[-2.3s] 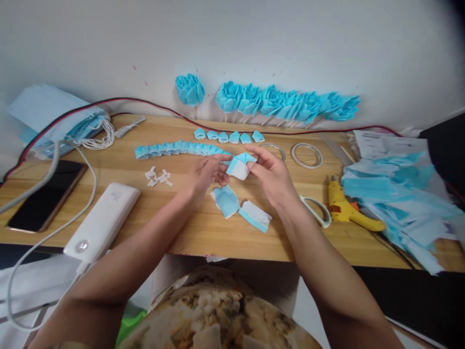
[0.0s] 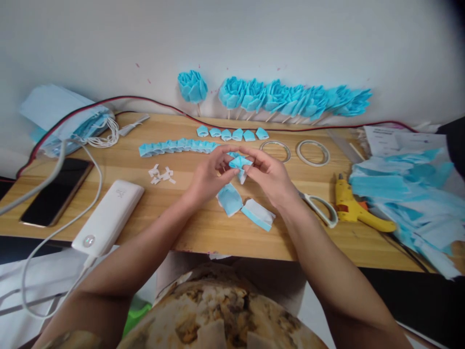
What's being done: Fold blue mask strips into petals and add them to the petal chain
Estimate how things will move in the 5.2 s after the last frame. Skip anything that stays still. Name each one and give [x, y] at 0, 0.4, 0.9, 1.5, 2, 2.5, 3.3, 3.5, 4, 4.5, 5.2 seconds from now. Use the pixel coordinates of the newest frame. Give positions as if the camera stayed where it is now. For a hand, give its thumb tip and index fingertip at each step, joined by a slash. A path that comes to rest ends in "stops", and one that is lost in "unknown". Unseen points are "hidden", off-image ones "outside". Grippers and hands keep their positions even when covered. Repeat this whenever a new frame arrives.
blue and white mask petal: [239, 165] [238, 165] [237, 166] [238, 166] [239, 165] [240, 167] [232, 161] [230, 161] [231, 158] [234, 159] [235, 160]
left hand: [237, 170]/[238, 150] [239, 170]/[237, 150] [235, 171]/[239, 149] [234, 170]/[238, 150] [232, 156]/[231, 162] [231, 160]/[229, 170] [230, 158]/[223, 165] [227, 157]/[223, 163] [231, 159]/[227, 164] [233, 161]/[227, 167] [235, 159]/[228, 168]
right hand: [241, 166]/[237, 148] [240, 168]/[236, 150] [239, 170]/[233, 154] [239, 170]/[233, 153] [241, 166]/[236, 151] [242, 166]/[237, 153] [246, 164]/[242, 147] [243, 168]/[234, 155] [237, 167]/[235, 168] [239, 164]/[243, 164] [237, 167]/[237, 152]

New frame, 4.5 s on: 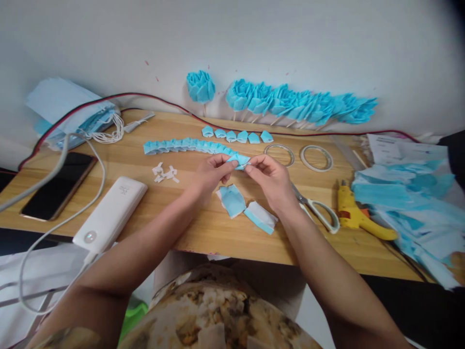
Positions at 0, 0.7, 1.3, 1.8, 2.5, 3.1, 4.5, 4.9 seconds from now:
blue and white mask petal: [240, 161] [240, 162] [237, 162] [242, 163] [242, 162] [242, 167] [247, 165] [247, 171]
left hand: [239, 162]/[233, 168] [241, 161]/[233, 169] [237, 160]/[231, 167] [242, 163]/[235, 170] [243, 166]/[234, 170] [238, 167]/[232, 172] [253, 178]/[241, 178] [245, 180]/[236, 182]
right hand: [244, 166]/[248, 167] [243, 169]/[243, 154] [243, 168]/[245, 168] [246, 166]/[248, 158] [246, 166]/[247, 164] [246, 168]/[243, 168] [247, 168]/[248, 170] [253, 160]/[249, 160]

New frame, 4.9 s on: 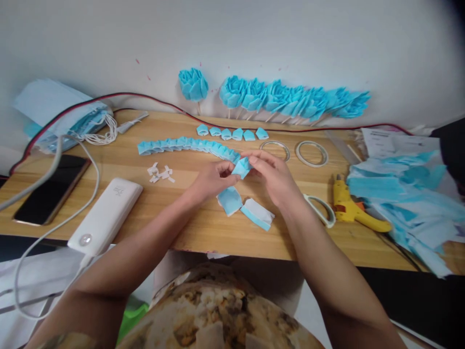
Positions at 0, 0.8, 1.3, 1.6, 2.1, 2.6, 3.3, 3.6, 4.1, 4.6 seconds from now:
blue and white mask petal: [242, 168] [243, 164] [240, 164] [234, 160] [237, 161] [229, 161] [224, 157] [225, 157] [231, 162] [234, 163]
white tape roll: [275, 151] [275, 151] [275, 151] [275, 151] [275, 151] [275, 151] [275, 151] [275, 151] [275, 151] [294, 133]
left hand: [240, 178]/[232, 180] [241, 175]/[235, 174] [239, 173]/[234, 173] [234, 163]/[228, 166] [236, 162]/[233, 161] [231, 163]/[225, 165] [227, 158]/[220, 161] [229, 160]/[221, 163] [234, 164]/[227, 167] [236, 166]/[230, 168]
right hand: [247, 157]/[243, 157] [243, 167]/[241, 151] [238, 173]/[236, 152] [242, 167]/[238, 147] [236, 171]/[234, 150] [259, 157]/[255, 139] [344, 159]/[335, 147] [311, 167]/[307, 164] [309, 163]/[304, 159] [307, 137]/[305, 145]

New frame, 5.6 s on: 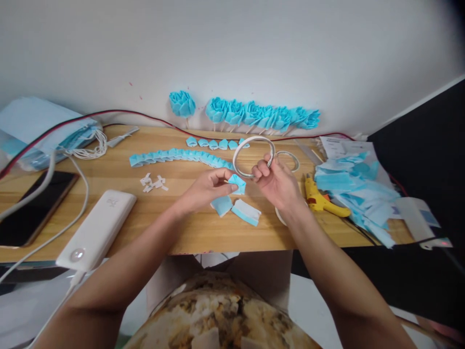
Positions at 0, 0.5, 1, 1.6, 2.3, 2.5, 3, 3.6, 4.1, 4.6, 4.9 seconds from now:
blue and white mask petal: [237, 184] [230, 173] [233, 178] [232, 181] [235, 183] [235, 185] [235, 192] [235, 193] [235, 194] [231, 190] [232, 194]
white tape roll: [254, 157] [251, 155] [252, 163] [250, 155] [249, 153] [251, 155] [256, 161] [256, 165] [252, 170] [250, 163] [255, 168]
white-handled scissors: [281, 213] [281, 213] [281, 213] [280, 200] [286, 204] [285, 204] [277, 200] [282, 202] [272, 216] [299, 213] [285, 209]
small white tape piece: hidden hidden hidden hidden hidden hidden hidden [249, 185] [235, 200] [269, 194] [256, 192]
left hand: [242, 189]/[232, 187] [234, 176]/[227, 175] [238, 180]/[231, 179] [235, 185]/[232, 184] [239, 185]/[233, 186] [240, 188]/[236, 189] [244, 197]/[243, 196] [246, 196]/[240, 198] [241, 197]/[241, 199] [239, 192]/[240, 193] [243, 197]/[241, 197]
right hand: [270, 153]/[267, 161] [262, 161]/[257, 166] [254, 169]/[244, 169] [283, 207]/[280, 195] [290, 216]/[260, 203] [288, 213]/[258, 203] [282, 208]/[255, 204] [287, 206]/[255, 206] [269, 225]/[242, 217] [308, 220]/[271, 212] [293, 216]/[262, 209]

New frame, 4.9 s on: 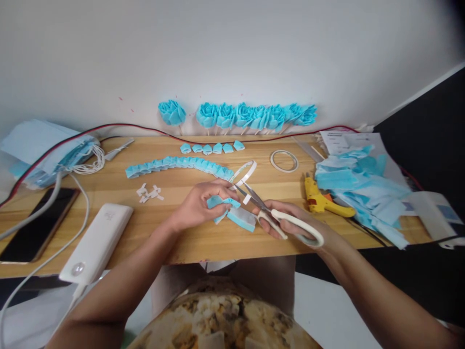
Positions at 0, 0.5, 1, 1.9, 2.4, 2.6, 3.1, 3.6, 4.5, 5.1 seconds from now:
blue and white mask petal: [222, 203] [221, 202] [221, 202] [220, 198] [223, 203] [223, 203] [223, 203] [216, 200] [263, 171] [248, 159]
white tape roll: [244, 174] [243, 174] [244, 175] [237, 170] [243, 175] [243, 176] [243, 178] [243, 180] [264, 154] [256, 158]
white-handled scissors: [275, 216] [272, 214] [273, 214] [288, 212] [270, 207] [269, 208] [269, 214] [267, 230] [290, 209] [277, 216]
small white tape piece: [247, 199] [245, 199] [245, 201] [260, 198] [245, 193] [242, 192] [241, 194] [237, 209] [264, 187] [268, 189]
left hand: [233, 205]/[231, 206] [232, 205]/[231, 206] [232, 204]/[230, 204] [230, 200]/[228, 202] [232, 205]/[230, 207] [232, 205]/[231, 207] [231, 204]/[229, 206] [229, 203]/[224, 205] [256, 172]/[258, 174] [251, 164]/[245, 164]
right hand: [283, 225]/[255, 216] [278, 223]/[253, 215] [280, 221]/[253, 215] [295, 224]/[264, 215] [280, 212]/[252, 208] [274, 209]/[249, 210] [270, 213]/[246, 214] [271, 240]/[241, 224] [286, 200]/[279, 210] [302, 191]/[294, 188]

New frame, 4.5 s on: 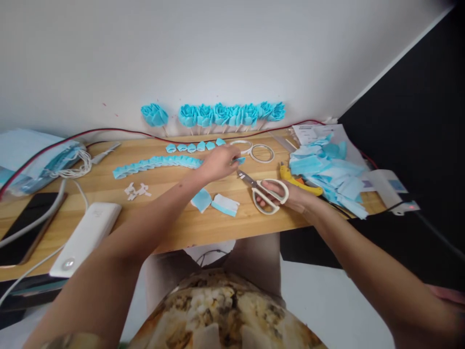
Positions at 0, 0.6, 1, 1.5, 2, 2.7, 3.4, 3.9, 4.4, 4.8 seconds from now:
blue and white mask petal: [240, 161] [224, 150] [192, 167] [192, 171] [194, 173] [194, 171] [193, 173] [194, 173] [196, 171] [200, 173]
white-handled scissors: [263, 191] [252, 197] stops
small white tape piece: [242, 175] [245, 177] [245, 177] [245, 180] [199, 174] [188, 174] [187, 175] hidden hidden hidden
left hand: [234, 162]/[236, 164] [226, 154]/[222, 155] [196, 166]/[188, 168] [194, 170]/[187, 174] [195, 173]/[191, 178] [194, 173]/[190, 178] [196, 172]/[191, 179] [194, 171]/[192, 179] [192, 168]/[191, 176] [197, 169]/[195, 181]
right hand: [259, 184]/[256, 194] [274, 176]/[269, 174] [251, 179]/[248, 179] [252, 178]/[252, 178] [213, 177]/[211, 182] [205, 175]/[201, 180] [201, 175]/[199, 181] [201, 175]/[198, 177] [206, 175]/[201, 172] [204, 177]/[201, 163]

